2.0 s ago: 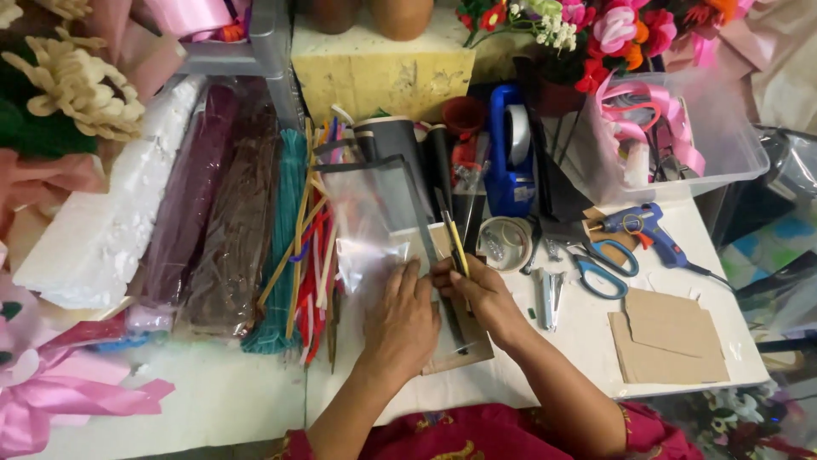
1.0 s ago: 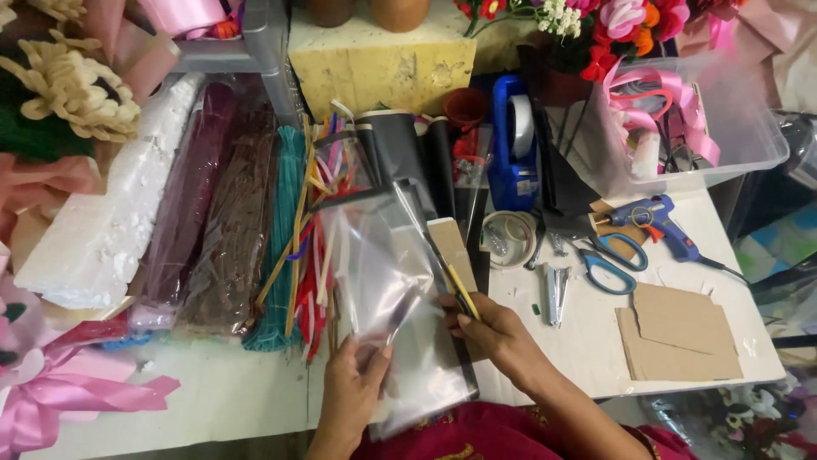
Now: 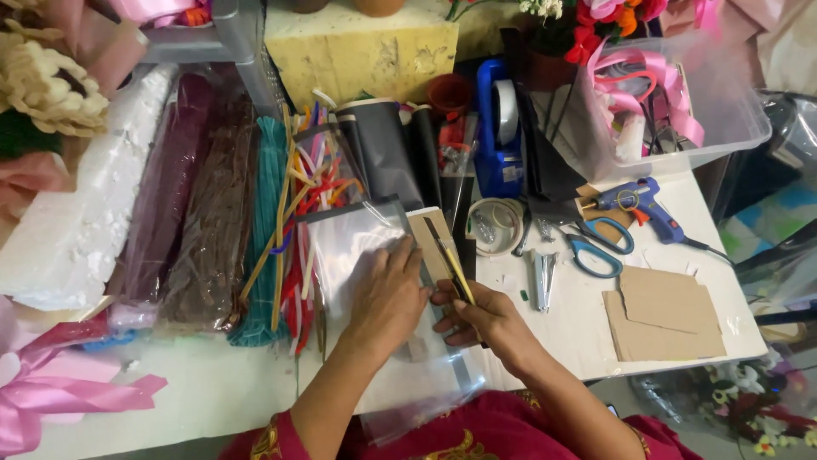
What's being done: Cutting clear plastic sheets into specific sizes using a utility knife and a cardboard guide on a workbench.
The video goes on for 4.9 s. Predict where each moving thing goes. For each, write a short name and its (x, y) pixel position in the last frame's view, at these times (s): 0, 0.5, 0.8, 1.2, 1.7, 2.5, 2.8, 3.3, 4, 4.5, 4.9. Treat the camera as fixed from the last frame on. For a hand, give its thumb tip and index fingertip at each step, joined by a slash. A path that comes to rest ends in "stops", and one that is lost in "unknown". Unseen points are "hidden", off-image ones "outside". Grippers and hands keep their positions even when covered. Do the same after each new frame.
yellow utility knife: (457, 271) (530, 326) (497, 362) (491, 345) (485, 316) (505, 349) (496, 339) (476, 318) (465, 303) (456, 283) (448, 262)
left hand: (427, 291)/(418, 252) (430, 297)/(418, 248) (432, 301)/(419, 248) (443, 320)/(420, 248) (450, 351)/(417, 256) (434, 337)/(422, 251) (452, 322)/(421, 252) (439, 324)/(421, 250) stops
right hand: (456, 302)/(438, 289) (526, 361)/(517, 358) (483, 383)/(474, 385) (480, 369)/(500, 387) (469, 338)/(483, 362) (519, 367)/(533, 360) (510, 358)/(512, 331) (508, 347)/(500, 313) (494, 326)/(486, 293) (487, 306)/(479, 275) (480, 281)/(467, 255)

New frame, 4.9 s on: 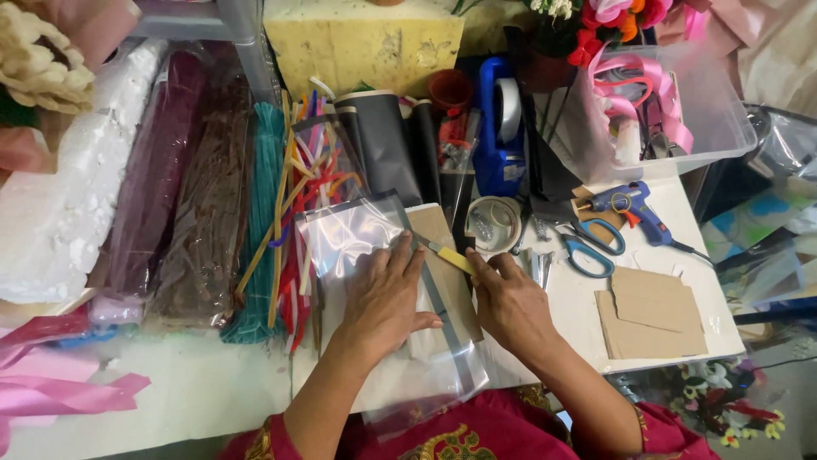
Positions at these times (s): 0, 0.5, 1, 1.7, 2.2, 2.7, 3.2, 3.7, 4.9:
yellow utility knife: (453, 258) (445, 238) (437, 188) (497, 201) (507, 213) stops
clear plastic sheet with black border: (387, 310) (388, 311) (389, 312) (392, 309) (387, 303) (402, 308) (418, 309) (428, 275) (429, 263)
left hand: (440, 324)/(421, 250) (442, 327)/(421, 252) (441, 327)/(421, 252) (439, 327)/(421, 250) (359, 320)/(338, 299) (370, 314)/(358, 294) (402, 328)/(374, 301) (354, 280)/(359, 270) (356, 302)/(335, 274)
right hand: (481, 278)/(468, 252) (469, 258)/(457, 231) (454, 216)/(448, 185) (499, 241)/(494, 218) (441, 300)/(451, 267) (457, 301)/(461, 262) (480, 322)/(478, 305) (479, 265)/(482, 270) (482, 255)/(466, 238)

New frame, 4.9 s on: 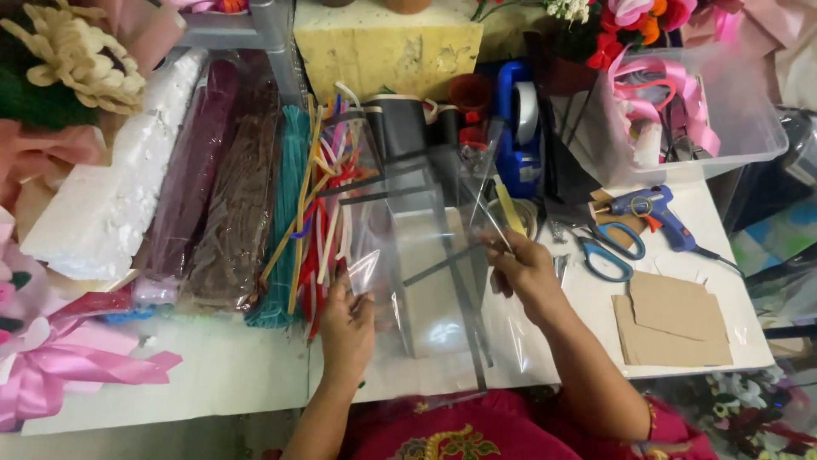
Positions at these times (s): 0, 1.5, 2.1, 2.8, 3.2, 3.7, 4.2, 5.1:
clear plastic sheet with black border: (440, 262) (446, 234) (435, 214) (412, 221) (426, 220) hidden hidden (418, 233)
clear plastic sheet with black border: (408, 287) (401, 257) (204, 242) (163, 235) (273, 245) (435, 231) (447, 223) (562, 157)
left hand: (370, 297)/(351, 270) (375, 287)/(368, 259) (208, 324)/(172, 302) (171, 348)/(129, 326) (276, 326)/(256, 295) (403, 269)/(390, 238) (413, 271)/(406, 240) (402, 262)/(372, 219)
right hand: (492, 254)/(477, 238) (493, 247)/(489, 248) (477, 223)/(478, 228) (468, 210)/(469, 174) (476, 241)/(451, 209) (480, 255)/(509, 271) (497, 252)/(485, 238) (549, 113)/(560, 104)

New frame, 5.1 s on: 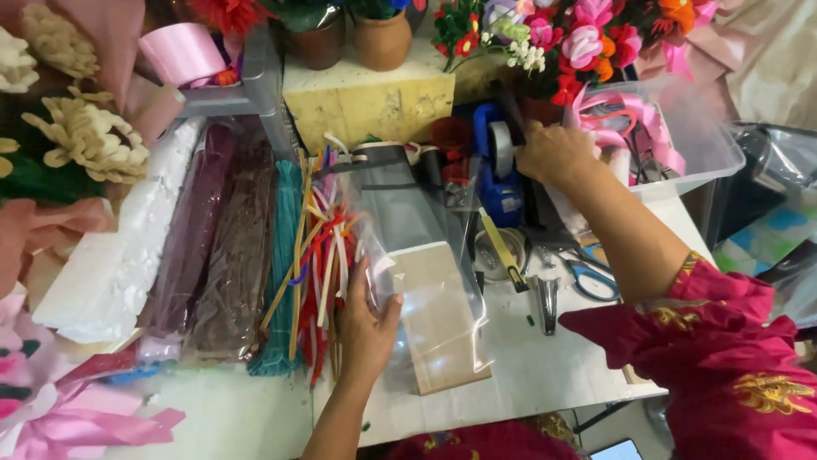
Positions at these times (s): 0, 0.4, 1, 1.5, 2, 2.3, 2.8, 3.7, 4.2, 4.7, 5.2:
clear plastic sheet with black border: (411, 268) (413, 273) (413, 245) (405, 279) (301, 282) (276, 294) (291, 300) (358, 207) (365, 213) (330, 217) (335, 263)
cardboard base with black wrapping: (433, 300) (433, 300) (433, 300) (433, 300) (432, 301) (426, 302) (405, 314) (542, 278) (518, 282) (447, 277) (433, 286)
left hand: (398, 298)/(367, 258) (395, 309)/(382, 263) (390, 327)/(390, 289) (390, 327)/(382, 303) (282, 354)/(274, 331) (255, 365)/(252, 343) (272, 361)/(267, 337) (347, 234)/(351, 220) (337, 214)/(334, 197) (339, 251)/(327, 222) (351, 277)/(355, 240)
right hand: (525, 148)/(535, 138) (491, 268)/(493, 255) (470, 256)/(448, 245) (442, 275)/(446, 291) (461, 291)/(464, 270) (442, 283)/(460, 253) (425, 284)/(444, 250) (546, 238)/(530, 238) (532, 244)/(510, 249) (468, 243)/(469, 219) (459, 254)/(459, 226)

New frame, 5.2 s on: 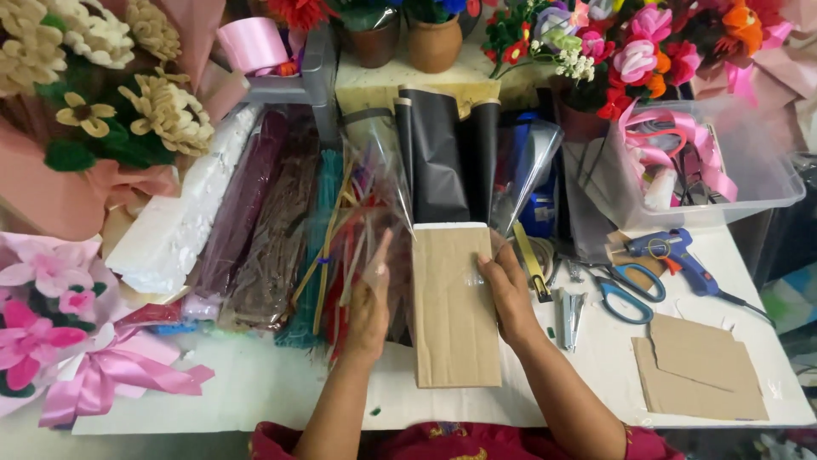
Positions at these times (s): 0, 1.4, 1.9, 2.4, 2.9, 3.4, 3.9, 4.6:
clear plastic sheet with black border: (364, 249) (371, 242) (271, 257) (298, 280) (328, 267) (351, 272) (335, 248) (326, 279)
cardboard base with black wrapping: (454, 284) (441, 270) (438, 266) (445, 269) stops
small black paper piece: (471, 249) (471, 249) (471, 249) (500, 259) (529, 231) (518, 254) (509, 259) (507, 258)
left hand: (378, 265)/(385, 231) (404, 291)/(360, 236) (274, 319)/(277, 263) (295, 309)/(319, 271) (328, 280)/(335, 258) (328, 289)/(342, 265) (309, 263)/(316, 240) (314, 307)/(337, 273)
right hand: (483, 255)/(486, 229) (466, 239)/(463, 226) (451, 239)/(467, 213) (510, 269)/(522, 249) (550, 247)/(536, 222) (560, 261)/(546, 249) (516, 285)/(520, 256) (461, 306)/(443, 266)

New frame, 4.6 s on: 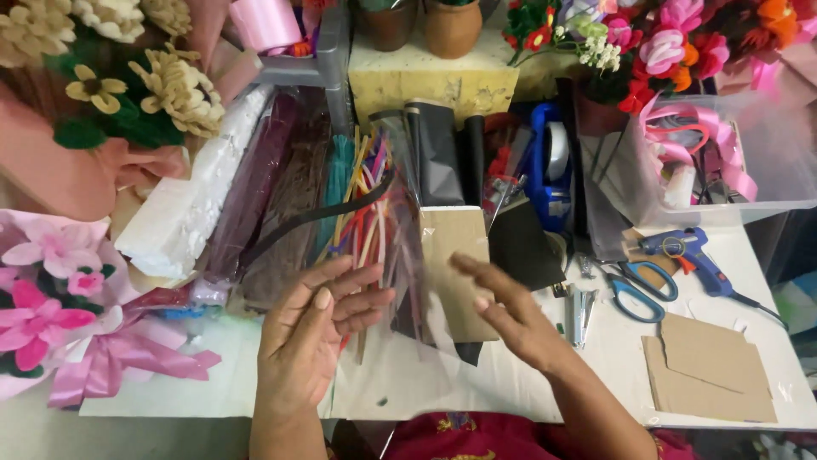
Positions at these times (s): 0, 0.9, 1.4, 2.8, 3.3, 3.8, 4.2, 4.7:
clear plastic sheet with black border: (338, 268) (426, 290) (424, 303) (405, 297) (372, 273) (314, 267) (318, 259) (358, 272)
left hand: (325, 296)/(349, 263) (400, 313)/(382, 260) (400, 311)/(372, 254) (418, 333)/(393, 277) (390, 302)/(388, 262) (341, 297)/(324, 253) (356, 292)/(337, 248) (376, 297)/(371, 248)
right hand: (474, 299)/(454, 258) (473, 297)/(448, 275) (476, 318)/(449, 286) (449, 323)/(445, 326) (422, 278)/(415, 258) (397, 349)/(395, 304) (405, 353)/(402, 305) (440, 316)/(441, 323)

